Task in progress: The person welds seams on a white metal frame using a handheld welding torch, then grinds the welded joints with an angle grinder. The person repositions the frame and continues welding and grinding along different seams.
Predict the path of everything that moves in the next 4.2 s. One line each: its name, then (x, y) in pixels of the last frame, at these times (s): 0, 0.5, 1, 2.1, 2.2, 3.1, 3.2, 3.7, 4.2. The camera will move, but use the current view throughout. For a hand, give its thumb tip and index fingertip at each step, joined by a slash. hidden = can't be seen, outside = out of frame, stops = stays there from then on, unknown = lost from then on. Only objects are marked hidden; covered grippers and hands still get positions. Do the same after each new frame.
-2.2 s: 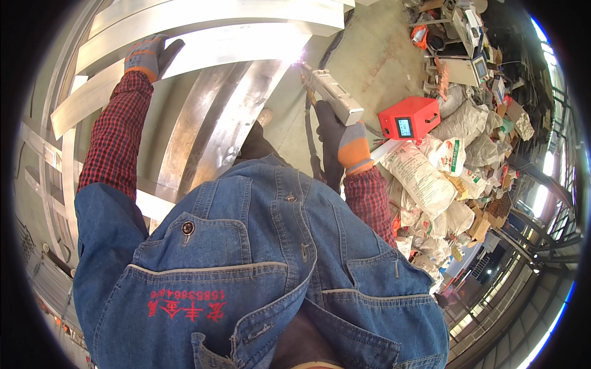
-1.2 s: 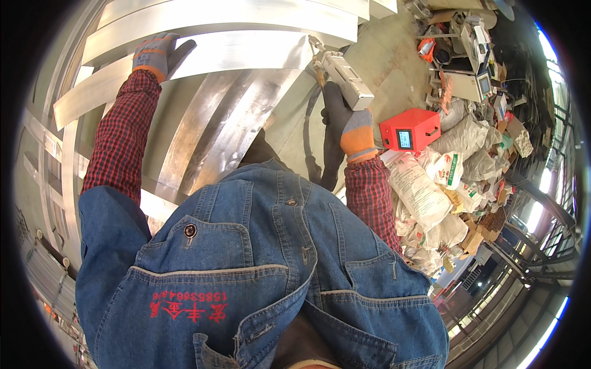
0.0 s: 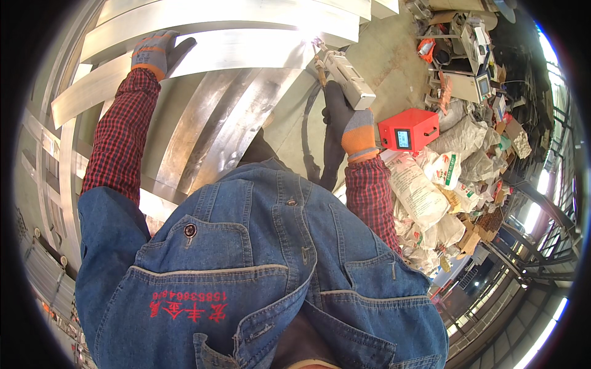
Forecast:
handheld laser welding torch: (346, 79) (346, 82) (346, 86) (361, 121) (361, 127) (369, 161) (366, 158) (404, 172) (463, 177)
left hand: (194, 42)/(174, 38) (192, 43)/(176, 37) (191, 43)/(176, 37) (190, 53)/(184, 24) (187, 74)/(190, 29) (194, 62)/(197, 19) (192, 62)/(195, 19) (249, 59)/(258, 40) (394, 131)/(404, 121)
right hand: (329, 86)/(329, 90) (329, 87)/(330, 90) (329, 92)/(329, 97) (343, 130)/(344, 129) (343, 138)/(345, 134) (354, 167)/(361, 160) (353, 169)/(360, 160) (397, 172)/(401, 170) (460, 178)/(461, 170)

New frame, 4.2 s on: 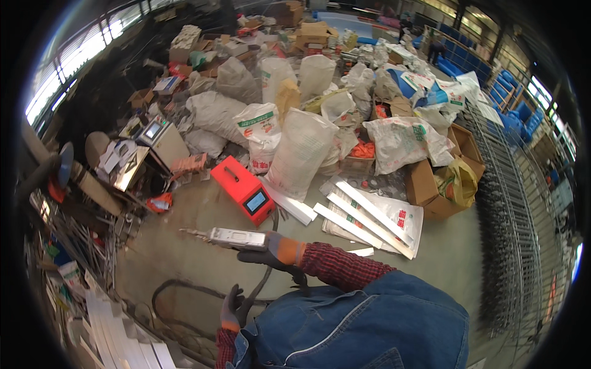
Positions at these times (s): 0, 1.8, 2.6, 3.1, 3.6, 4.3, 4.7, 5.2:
handheld laser welding torch: (237, 238) (228, 131) (230, 165) (203, 149) (204, 87) (203, 88) (207, 92) (216, 97)
left hand: (252, 301)/(237, 286) (197, 175)/(198, 167) (203, 173)/(209, 167) (170, 179)/(174, 169) (160, 221)/(160, 224) (157, 221)/(154, 229) (163, 224)/(160, 234) (166, 230)/(164, 242)
right hand: (241, 259)/(233, 242) (204, 142)/(205, 142) (231, 171)/(229, 172) (215, 161)/(215, 162) (205, 111)/(217, 111) (205, 101)/(212, 99) (212, 101)/(219, 100) (217, 109)/(223, 104)

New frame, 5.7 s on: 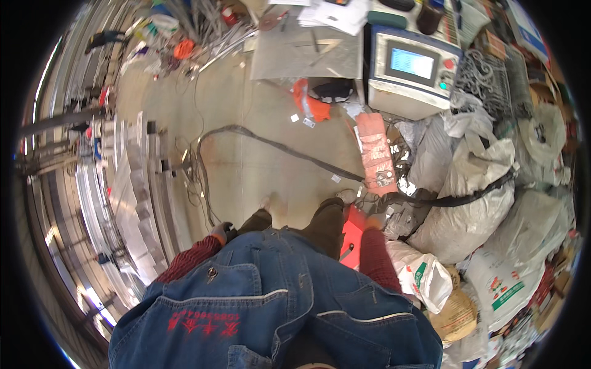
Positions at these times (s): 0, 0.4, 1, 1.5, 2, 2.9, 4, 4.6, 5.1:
left hand: (235, 231)/(230, 224) (239, 208)/(236, 206) (215, 198)/(218, 200) (141, 183)/(140, 185) (143, 179)/(147, 180) (151, 182)/(152, 185) (214, 196)/(217, 198) (265, 227)/(271, 226) (248, 276)/(255, 273)
right hand: (368, 214)/(380, 208) (381, 172)/(384, 165) (95, 215)/(92, 215) (102, 140)/(101, 141) (232, 74)/(238, 73) (231, 84)/(235, 87) (186, 119)/(190, 116) (205, 207)/(207, 205) (213, 255)/(215, 251)

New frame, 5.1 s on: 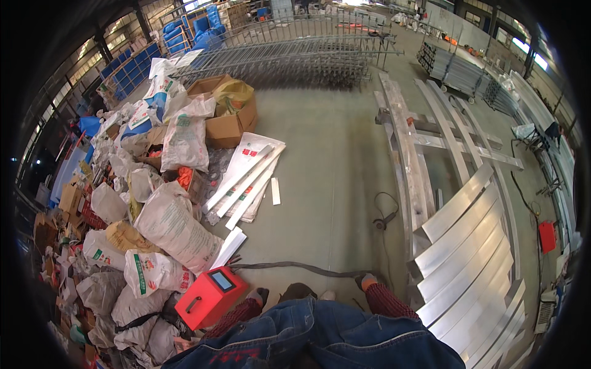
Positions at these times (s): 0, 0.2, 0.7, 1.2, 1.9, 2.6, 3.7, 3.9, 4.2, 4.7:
angle grinder: (383, 221) (383, 221) (383, 221) (383, 221) (383, 221) (369, 221) (385, 226) (383, 247) (399, 268) (404, 266)
left hand: (267, 292)/(265, 291) (291, 269)/(288, 264) (302, 227)/(307, 223) (292, 222)/(300, 222) (313, 206)/(307, 205) (319, 210)/(314, 209) (348, 226)/(357, 236) (346, 245)/(366, 252) (358, 245)/(374, 256) (367, 245)/(370, 251)
right hand: (359, 276)/(360, 278) (357, 263)/(359, 265) (357, 259)/(359, 261) (347, 237)/(346, 240) (376, 241)/(373, 244) (370, 228)/(369, 227) (357, 214)/(372, 215) (370, 221)/(380, 225) (404, 257)/(403, 256) (411, 272)/(411, 269)

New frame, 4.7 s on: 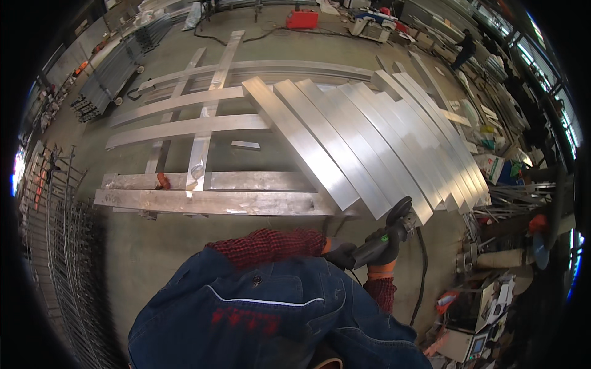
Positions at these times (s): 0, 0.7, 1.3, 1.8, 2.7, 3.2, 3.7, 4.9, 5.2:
angle grinder: (386, 237) (358, 246) (340, 243) (316, 247) (317, 241) (323, 237) (332, 231) (324, 235) (314, 240)
rectangular aluminum tube: (300, 140) (302, 141) (295, 152) (288, 160) stops
left hand: (351, 268)/(354, 263) (322, 173)/(327, 147) (290, 173)/(311, 156) (309, 160)/(304, 150) stops
right hand: (392, 230)/(386, 228) (341, 258)/(355, 263) (324, 253)/(338, 260) (303, 260)/(318, 265) (309, 259)/(324, 253) (317, 255)/(330, 252) (323, 250)/(335, 248) (318, 249)/(330, 245) (311, 254)/(324, 252)

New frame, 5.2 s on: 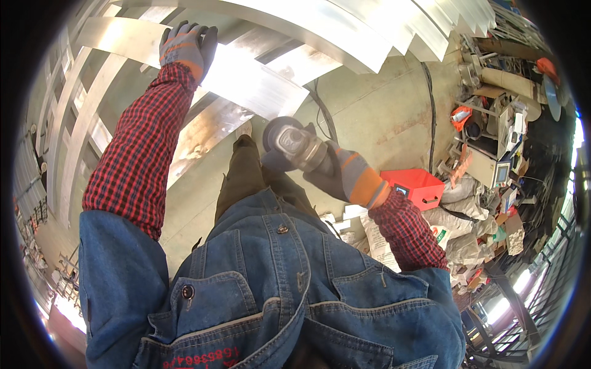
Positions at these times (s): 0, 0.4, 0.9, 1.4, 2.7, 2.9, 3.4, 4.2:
angle grinder: (298, 148) (297, 146) (289, 166) (305, 139) (297, 182) (278, 189) (284, 171) (284, 184)
rectangular aluminum tube: (192, 57) (192, 57) (192, 57) (194, 55) (177, 95) stops
left hand: (213, 30)/(201, 27) (212, 30)/(201, 27) (213, 29)/(202, 26) (214, 28)/(203, 25) (183, 92)/(174, 82) (188, 57)/(167, 45) (189, 61)/(168, 49) (183, 63)/(168, 51)
right hand: (304, 171)/(319, 150) (307, 174)/(318, 150) (297, 193)/(309, 171) (306, 168)/(319, 144) (302, 212)/(312, 187) (280, 217)/(295, 193) (290, 200)/(302, 178) (289, 211)/(304, 190)

